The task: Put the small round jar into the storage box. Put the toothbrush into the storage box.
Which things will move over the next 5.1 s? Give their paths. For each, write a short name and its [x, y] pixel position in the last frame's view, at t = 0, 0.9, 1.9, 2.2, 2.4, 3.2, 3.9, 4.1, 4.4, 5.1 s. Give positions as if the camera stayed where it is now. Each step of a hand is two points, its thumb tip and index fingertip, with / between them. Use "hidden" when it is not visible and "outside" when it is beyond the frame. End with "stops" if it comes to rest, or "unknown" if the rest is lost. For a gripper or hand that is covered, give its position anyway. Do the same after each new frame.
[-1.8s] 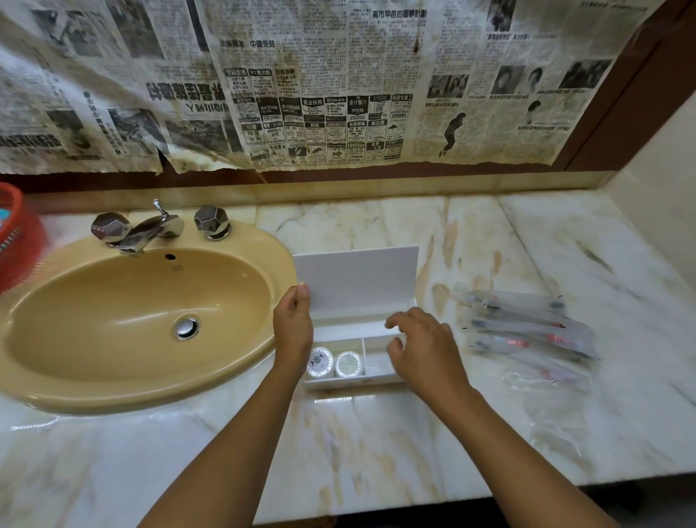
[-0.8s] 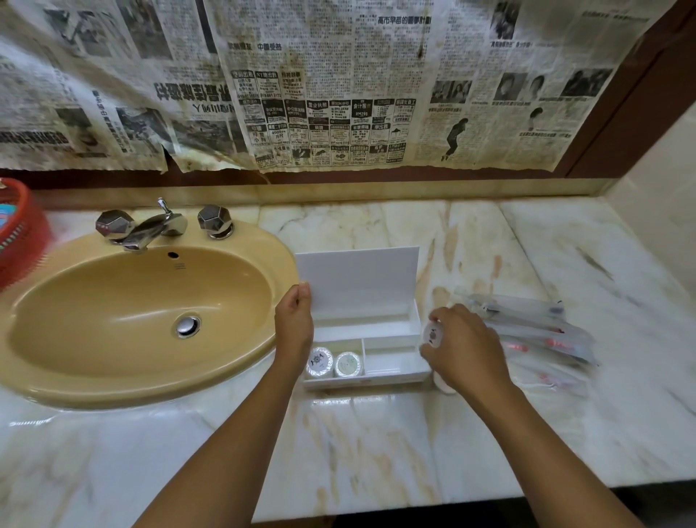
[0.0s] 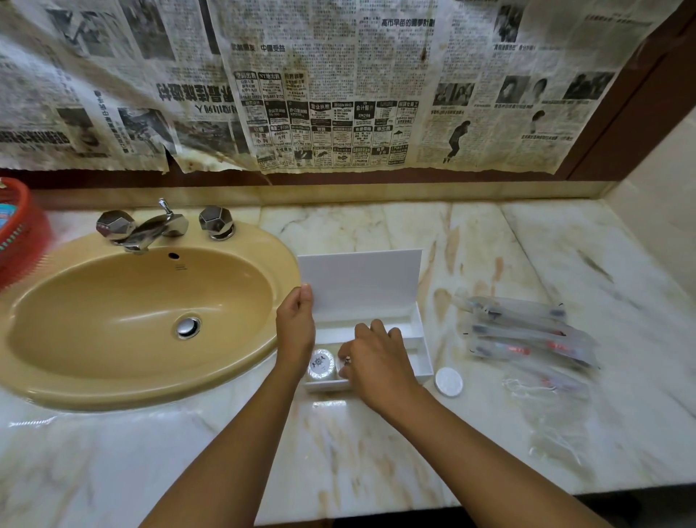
small round white jar: [448, 381] hidden [353, 364] stops
wrapped toothbrush: [522, 321] [522, 321] [522, 321] [522, 321] [522, 321] [531, 324] [397, 258] [338, 308] [371, 324] [360, 328]
left hand: [305, 283]/[309, 310] [305, 286]/[314, 309] [304, 284]/[311, 309] [305, 285]/[309, 310] [305, 285]/[311, 308] [304, 284]/[315, 304] [306, 284]/[314, 307] [307, 286]/[319, 293] [305, 285]/[320, 292] [305, 282]/[309, 310]
right hand: [347, 356]/[341, 354] [440, 352]/[435, 337] [347, 366]/[347, 351] [349, 362]/[345, 369] [347, 358]/[340, 357] [499, 320]/[488, 309] [396, 266]/[385, 254] [341, 307]/[336, 309] [338, 328]/[332, 325] [392, 287]/[383, 291]

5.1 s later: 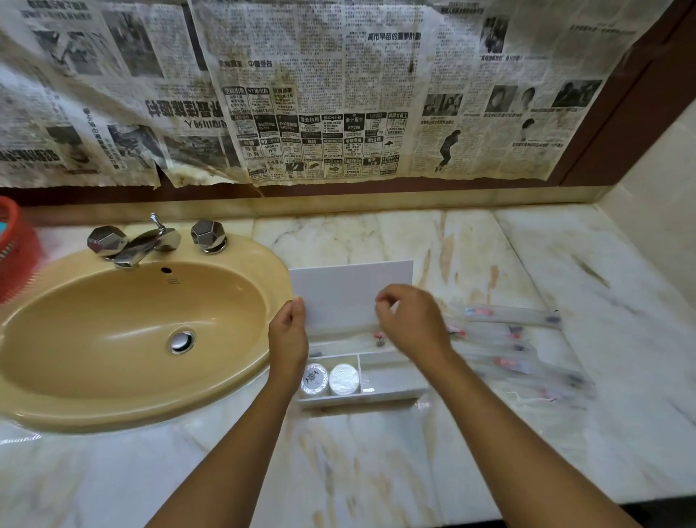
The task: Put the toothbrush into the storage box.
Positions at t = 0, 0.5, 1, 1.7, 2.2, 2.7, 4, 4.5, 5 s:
wrapped toothbrush: [478, 339] [472, 329] [394, 253] [345, 341] [349, 347] [349, 347] hidden hidden hidden
wrapped toothbrush: [484, 359] [484, 359] [484, 359] [484, 359] [484, 359] [476, 358] [376, 334] [377, 341] [357, 346]
left hand: [297, 296]/[301, 324] [297, 296]/[304, 321] [297, 297]/[306, 322] [297, 296]/[311, 317] [297, 297]/[309, 308] [298, 298]/[306, 307] [297, 299]/[313, 304] stops
right hand: [385, 300]/[375, 304] [470, 332]/[455, 332] [397, 267]/[394, 267] [321, 332]/[342, 348] [389, 298]/[383, 306] [460, 351]/[446, 342] [332, 334]/[330, 336] [312, 346]/[311, 358] [461, 296]/[451, 284]

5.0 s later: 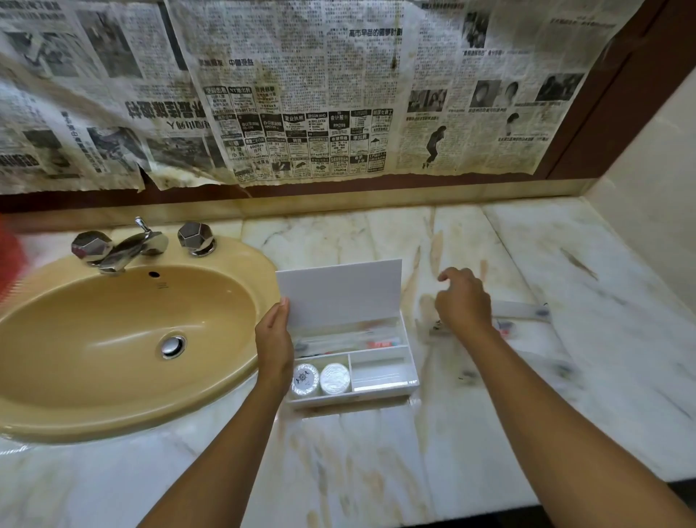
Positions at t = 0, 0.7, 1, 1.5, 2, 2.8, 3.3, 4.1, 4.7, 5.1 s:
wrapped toothbrush: [502, 309] [431, 267] [353, 258] [360, 335] [362, 335] [347, 334] [347, 334] hidden hidden hidden
wrapped toothbrush: [474, 328] [474, 328] [474, 328] [474, 328] [474, 328] [478, 331] [480, 337] [351, 330] [352, 335] [345, 338]
right hand: [450, 292]/[441, 280] [446, 270]/[434, 254] [362, 259]/[348, 247] [320, 341]/[314, 342] [298, 348]/[305, 358] [446, 333]/[437, 320] [446, 333]/[433, 323] [315, 327]/[312, 325] [306, 336]/[322, 331] [318, 343]/[349, 355]

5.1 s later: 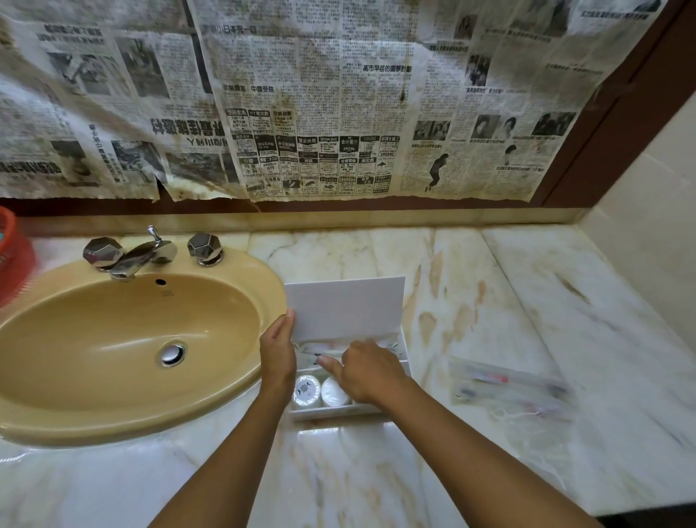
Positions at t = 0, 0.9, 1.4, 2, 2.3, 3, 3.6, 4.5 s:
wrapped toothbrush: [511, 381] [524, 382] [424, 305] [360, 349] [337, 350] stops
wrapped toothbrush: [511, 404] [511, 404] [511, 404] [511, 404] [511, 404] [511, 404] [511, 404] [350, 301]
right hand: [321, 354]/[350, 368] [483, 378]/[468, 362] [421, 302]/[411, 300] [325, 355]/[317, 360] [335, 339]/[338, 335] [346, 356]/[328, 344] [471, 388]/[452, 361] [351, 306]/[339, 297]

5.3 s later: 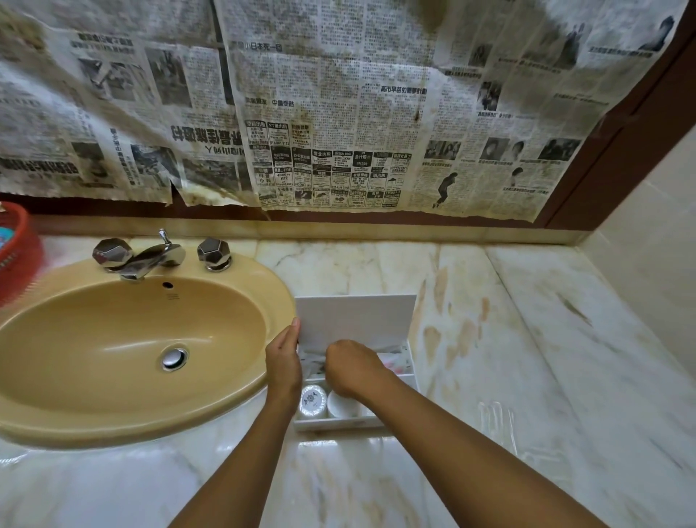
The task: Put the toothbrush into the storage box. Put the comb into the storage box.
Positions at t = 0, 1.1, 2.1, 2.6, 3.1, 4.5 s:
small clear toiletry packet: [490, 422] [490, 422] [479, 405] [391, 379] [376, 398] [386, 404]
small clear toiletry packet: hidden [500, 430] [500, 430] [500, 430] [500, 430] [447, 374]
right hand: [333, 366]/[333, 361] [373, 361]/[365, 350] [478, 401]/[466, 388] [391, 374]/[377, 373] [376, 404]/[367, 413] [447, 373]/[432, 360]

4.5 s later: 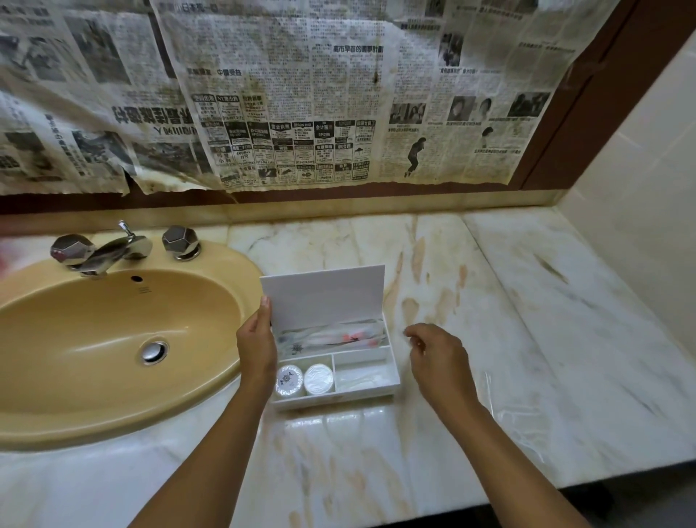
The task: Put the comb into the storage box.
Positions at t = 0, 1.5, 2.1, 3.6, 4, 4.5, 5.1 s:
small clear toiletry packet: [416, 342] [363, 377] [363, 377] hidden hidden hidden hidden
small clear toiletry packet: [488, 394] [475, 390] [408, 360] [357, 373] [364, 374] [364, 374] hidden
small clear toiletry packet: hidden hidden hidden [420, 369] [417, 369] [413, 368] [397, 332]
right hand: [421, 342]/[406, 330] [465, 388]/[496, 370] [407, 362]/[418, 348] [356, 374]/[343, 371] [410, 335]/[397, 328] [424, 371]/[422, 373] [398, 327]/[391, 325]

